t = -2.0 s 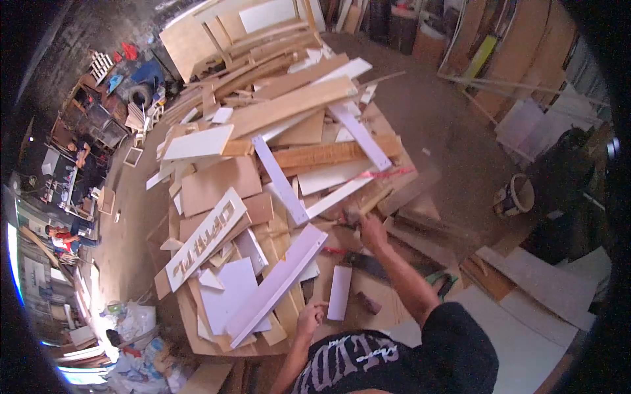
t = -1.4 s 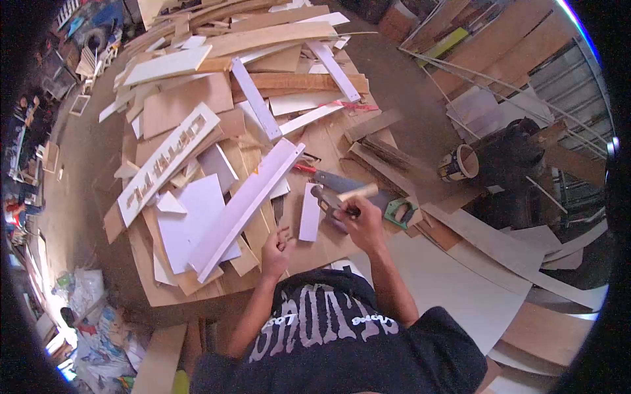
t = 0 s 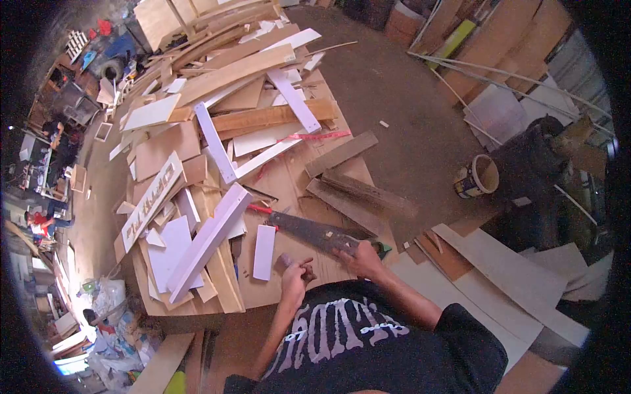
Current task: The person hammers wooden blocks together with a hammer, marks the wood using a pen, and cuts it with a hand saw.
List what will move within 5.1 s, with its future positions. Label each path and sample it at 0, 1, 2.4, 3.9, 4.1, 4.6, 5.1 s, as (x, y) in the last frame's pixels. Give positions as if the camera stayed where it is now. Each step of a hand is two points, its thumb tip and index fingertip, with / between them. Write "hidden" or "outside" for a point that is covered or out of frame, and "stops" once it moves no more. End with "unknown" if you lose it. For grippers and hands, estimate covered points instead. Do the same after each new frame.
claw hammer with wooden handle: (345, 247) (428, 196) (388, 115) (314, 154) stops
left hand: (303, 267)/(310, 258) (360, 223)/(354, 219) (356, 179)/(350, 182) (348, 171)/(347, 172) (348, 170)/(347, 171) (347, 169)/(346, 169) (336, 172)/(329, 175)
right hand: (338, 251)/(341, 245) (419, 201)/(417, 194) (389, 126)/(380, 121) (329, 163)/(320, 164) (328, 167)/(321, 172) (327, 167)/(318, 164) (327, 166)/(318, 163)

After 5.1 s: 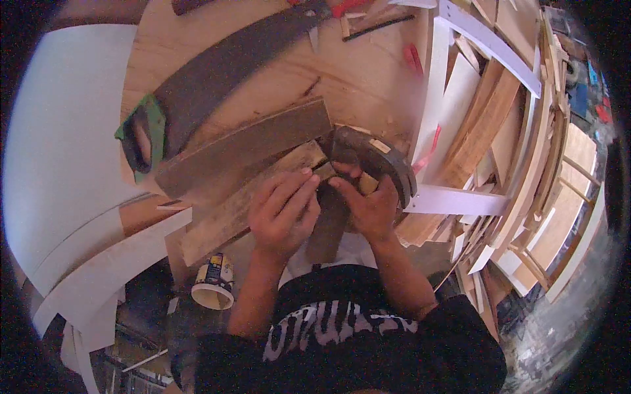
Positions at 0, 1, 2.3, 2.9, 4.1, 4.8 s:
claw hammer with wooden handle: (374, 165) (372, 159) (363, 154) (371, 218) (359, 228) (383, 218)
long split dark wooden block: (251, 202) (255, 199) (244, 223) (237, 229) (233, 225) (233, 225)
left hand: (311, 192)/(315, 178) (314, 192)/(315, 177) (314, 188)/(317, 184) (308, 190)/(309, 186) stops
right hand: (335, 179)/(351, 165) (329, 182)/(350, 166) (324, 178)/(347, 164) (352, 235)/(355, 220) (344, 246)/(344, 226) (343, 232)/(347, 208)

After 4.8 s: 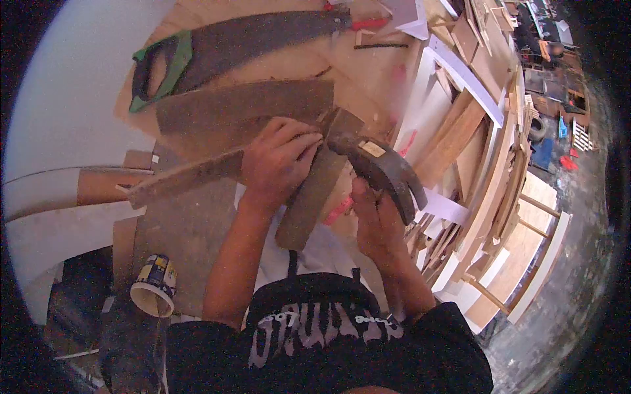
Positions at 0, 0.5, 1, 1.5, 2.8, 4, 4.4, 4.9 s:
claw hammer with wooden handle: (380, 172) (375, 165) (394, 180) (350, 162) (363, 162) (420, 359) outside (442, 350)
long split dark wooden block: (229, 165) (229, 166) (220, 170) (219, 171) (219, 166) (192, 353) (178, 383) (338, 337)
left hand: (311, 144)/(313, 137) (308, 149)/(312, 134) (288, 162)/(288, 128) (288, 161)/(287, 129) (285, 160)/(286, 129) (246, 375)/outside (223, 376)/outside (292, 304)/(315, 278)
right hand: (342, 181)/(345, 166) (342, 189)/(349, 165) (367, 190)/(369, 171) (328, 183)/(332, 162) (336, 170)/(334, 149) (346, 388)/(389, 338) outside outside/(422, 338)

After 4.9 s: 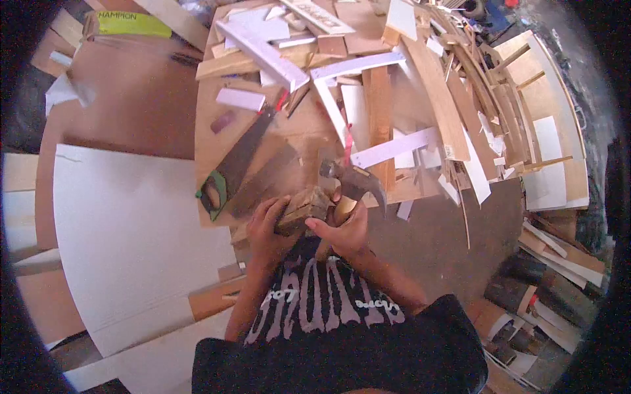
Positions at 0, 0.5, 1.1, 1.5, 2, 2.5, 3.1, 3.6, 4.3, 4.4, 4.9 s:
claw hammer with wooden handle: (350, 192) (361, 174) (336, 177) (317, 166) (318, 160) (310, 165) (347, 178) (337, 189) (297, 220) (299, 221) (325, 205)
long split dark wooden block: (302, 210) (288, 202) (269, 207) (266, 209) (266, 208) (265, 208) (283, 188) (277, 187) (233, 218) (233, 217) (257, 223)
left hand: (299, 222)/(283, 197) (297, 205)/(293, 184) (294, 184)/(281, 176) (295, 185)/(282, 180) (295, 184)/(281, 178) (294, 183)/(281, 177) (291, 189)/(277, 178) (276, 213)/(265, 184) (245, 235)/(227, 205) (243, 234)/(223, 206) (258, 259)/(228, 211)
right hand: (308, 221)/(330, 192) (346, 171)/(347, 174) (328, 181)/(334, 180) (308, 173)/(310, 167) (310, 168)/(309, 160) (304, 171)/(309, 169) (337, 178)/(338, 186) (300, 205)/(323, 177) (241, 246)/(283, 199) (243, 246)/(283, 200) (321, 222)/(306, 198)

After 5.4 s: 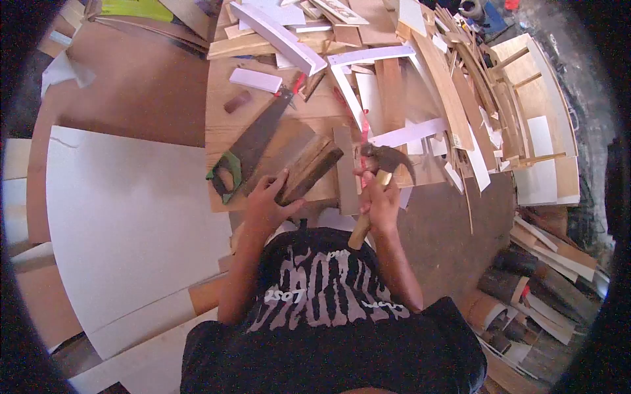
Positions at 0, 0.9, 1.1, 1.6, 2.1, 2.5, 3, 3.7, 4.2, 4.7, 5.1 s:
claw hammer with wooden handle: (382, 179) (398, 174) (406, 188) (417, 181) (411, 174) (411, 173) (384, 179) (387, 180) (377, 152) (374, 157) (370, 160)
left hand: (300, 203)/(282, 167) (319, 173)/(307, 155) (352, 169)/(352, 154) (358, 162)/(355, 153) (366, 154)/(359, 150) (350, 193)/(347, 194) (318, 186)/(313, 181) (319, 150)/(318, 146) (314, 144)/(310, 139) (314, 148)/(314, 143) (322, 154)/(323, 144)
right hand: (372, 172)/(367, 171) (390, 178)/(393, 169) (399, 191)/(403, 185) (413, 185)/(412, 182) (407, 183)/(406, 173) (405, 181)/(405, 171) (375, 183)/(377, 188) (381, 182)/(382, 189) (370, 156)/(371, 157) (367, 163)/(369, 162) (362, 168)/(365, 165)

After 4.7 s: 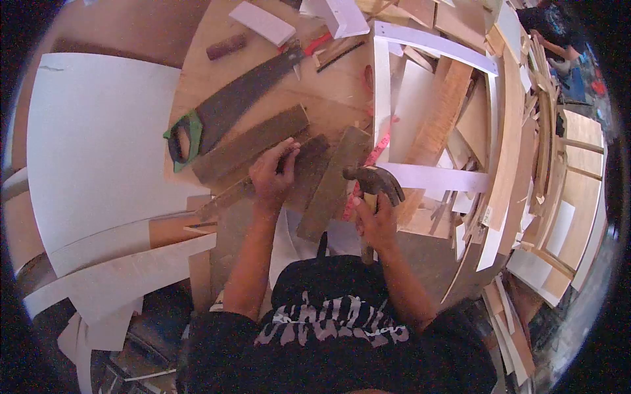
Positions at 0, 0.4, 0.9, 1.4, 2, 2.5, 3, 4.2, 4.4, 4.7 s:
claw hammer with wooden handle: (372, 194) (367, 191) (362, 189) (340, 187) (338, 186) (333, 188) (329, 183) (363, 177) (333, 179) (326, 177)
left hand: (292, 151)/(292, 146) (299, 163)/(303, 154) (303, 162)/(302, 156) (300, 164)/(298, 156) stops
right hand: (358, 199)/(363, 196) (351, 198)/(357, 194) (343, 194)/(347, 187) (326, 200)/(330, 192) (325, 199)/(330, 193) (315, 203)/(317, 188) (313, 195)/(319, 181) (347, 186)/(350, 173) (318, 189)/(319, 176) (312, 189)/(311, 175)

